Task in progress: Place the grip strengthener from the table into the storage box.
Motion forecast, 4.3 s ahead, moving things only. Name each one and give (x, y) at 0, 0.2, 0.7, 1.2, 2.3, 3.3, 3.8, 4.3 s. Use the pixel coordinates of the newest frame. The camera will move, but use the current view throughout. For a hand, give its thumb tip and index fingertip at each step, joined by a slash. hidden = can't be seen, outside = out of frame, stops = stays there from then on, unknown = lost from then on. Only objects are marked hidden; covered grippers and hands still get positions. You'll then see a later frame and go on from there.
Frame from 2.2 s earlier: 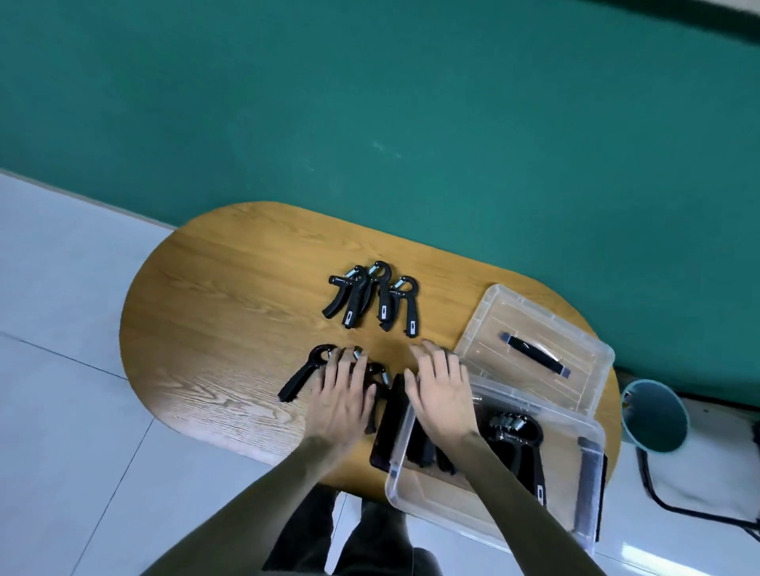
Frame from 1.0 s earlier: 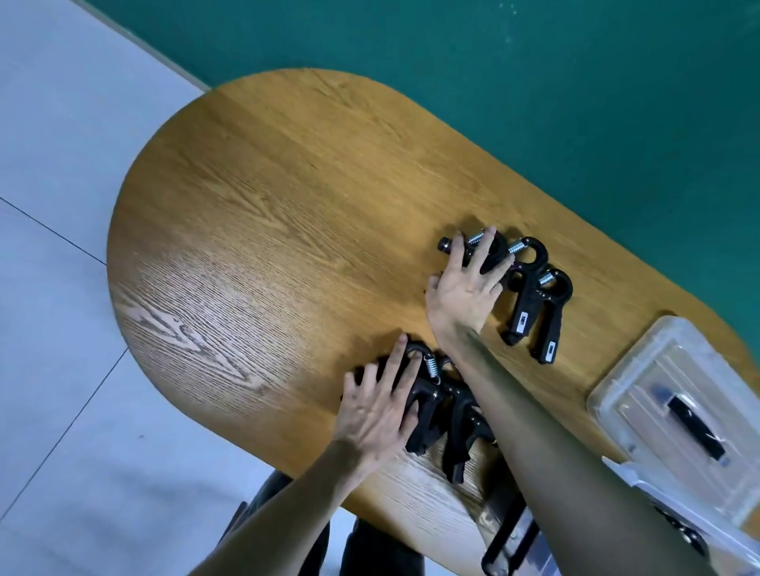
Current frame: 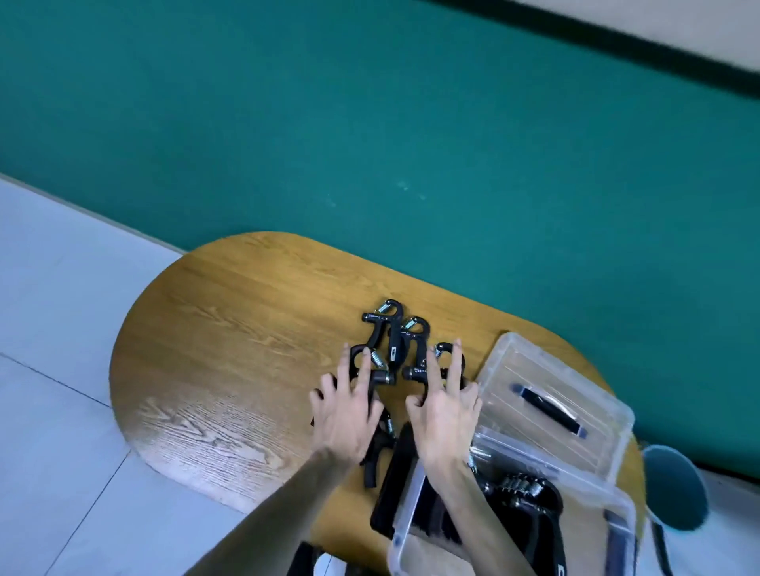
black grip strengthener: (442, 375) (505, 419) (568, 521) (546, 515) (551, 517) hidden hidden hidden
black grip strengthener: (360, 378) (422, 404) (500, 484) (480, 490) (475, 488) hidden hidden hidden
left hand: (379, 393)/(363, 344) (437, 421)/(422, 366) (507, 502)/(508, 444) (489, 506)/(485, 451) (485, 504)/(479, 460) (367, 429)/(357, 394) (365, 441)/(360, 388) (356, 444)/(359, 385)
right hand: (419, 407)/(433, 353) (472, 449)/(495, 392) (527, 553)/(560, 493) (519, 535)/(549, 489) (508, 505)/(523, 471) (380, 340)/(389, 318) (357, 338)/(372, 313) (373, 337)/(378, 308)

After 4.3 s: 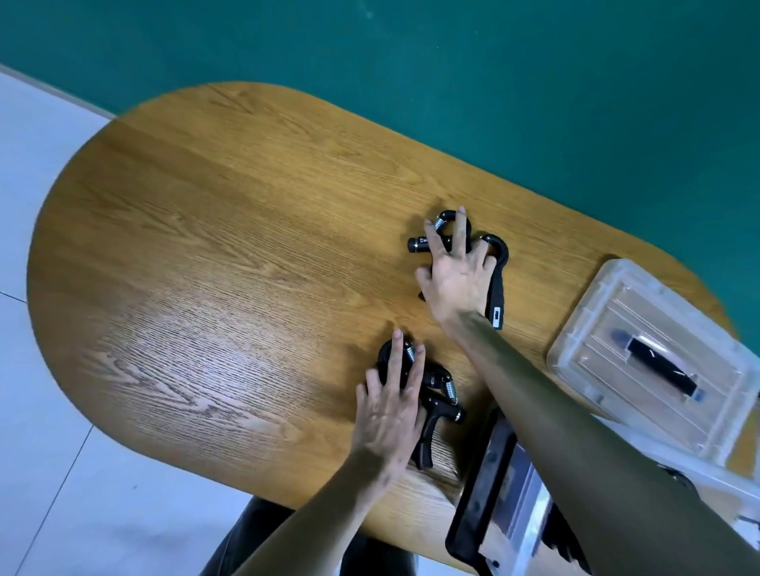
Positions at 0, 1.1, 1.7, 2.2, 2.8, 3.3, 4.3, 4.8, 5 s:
black grip strengthener: (446, 251) (754, 480) (684, 525) (665, 520) hidden hidden hidden hidden hidden
black grip strengthener: (397, 374) (660, 498) (612, 514) (590, 495) hidden hidden hidden hidden hidden
black grip strengthener: (433, 407) (433, 407) (433, 407) (433, 407) (433, 407) (433, 407) (427, 399) (435, 386) (438, 380)
left hand: (404, 413)/(412, 341) (683, 526)/(723, 450) (627, 538)/(648, 472) (605, 521)/(618, 453) (659, 529)/(621, 458) (491, 432)/(457, 376) (447, 417)/(423, 365) unknown
right hand: (427, 266)/(436, 221) (736, 542)/outside (668, 565)/(724, 511) (652, 552)/(692, 501) (758, 531)/(750, 458) (588, 357)/(593, 299) (452, 292)/(462, 246) unknown

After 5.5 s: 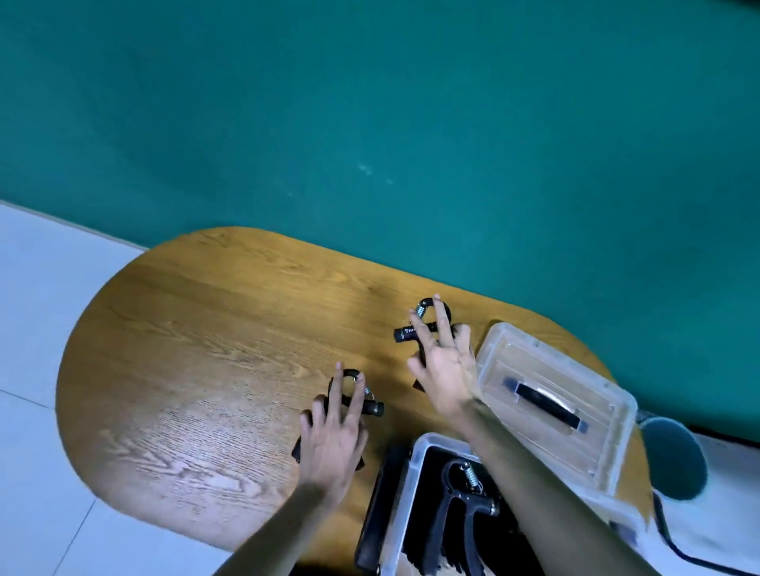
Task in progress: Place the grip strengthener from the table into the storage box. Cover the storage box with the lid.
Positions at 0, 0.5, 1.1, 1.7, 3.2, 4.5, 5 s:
black grip strengthener: (430, 335) (539, 434) (565, 547) (551, 537) outside hidden hidden
black grip strengthener: (344, 407) (420, 447) (470, 526) (474, 520) outside hidden hidden
left hand: (361, 437)/(349, 374) (434, 478)/(430, 411) (470, 551)/(465, 484) (483, 525)/(474, 470) (536, 573)/(500, 475) unknown
right hand: (418, 356)/(415, 309) (512, 461)/(525, 402) outside/(567, 520) (540, 567)/(557, 515) outside/(606, 549) unknown

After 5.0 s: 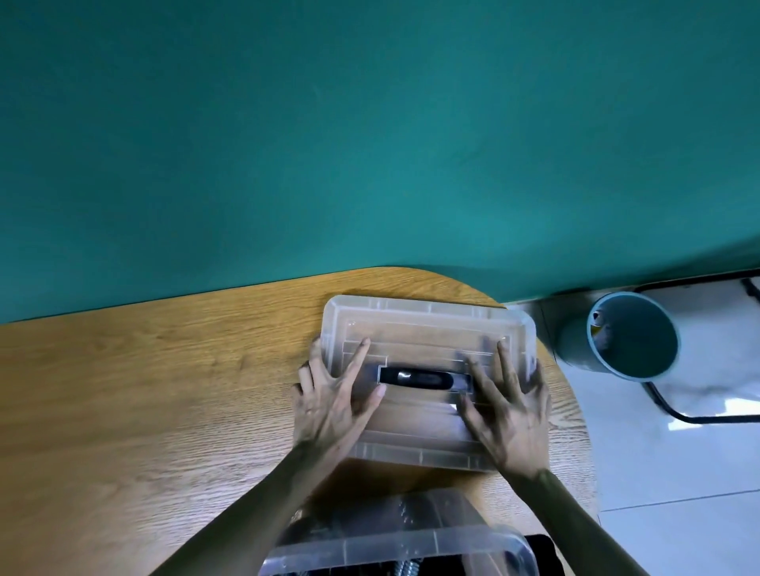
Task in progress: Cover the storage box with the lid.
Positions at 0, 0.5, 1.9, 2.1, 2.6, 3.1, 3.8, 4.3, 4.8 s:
clear plastic lid with black handle: (423, 379) (410, 356) outside outside outside outside outside stops
left hand: (381, 383)/(360, 336) (359, 353)/(329, 303) outside outside outside outside outside outside outside
right hand: (464, 399)/(472, 358) (465, 373)/(474, 322) outside outside outside/(494, 562) outside/(486, 558) outside outside outside

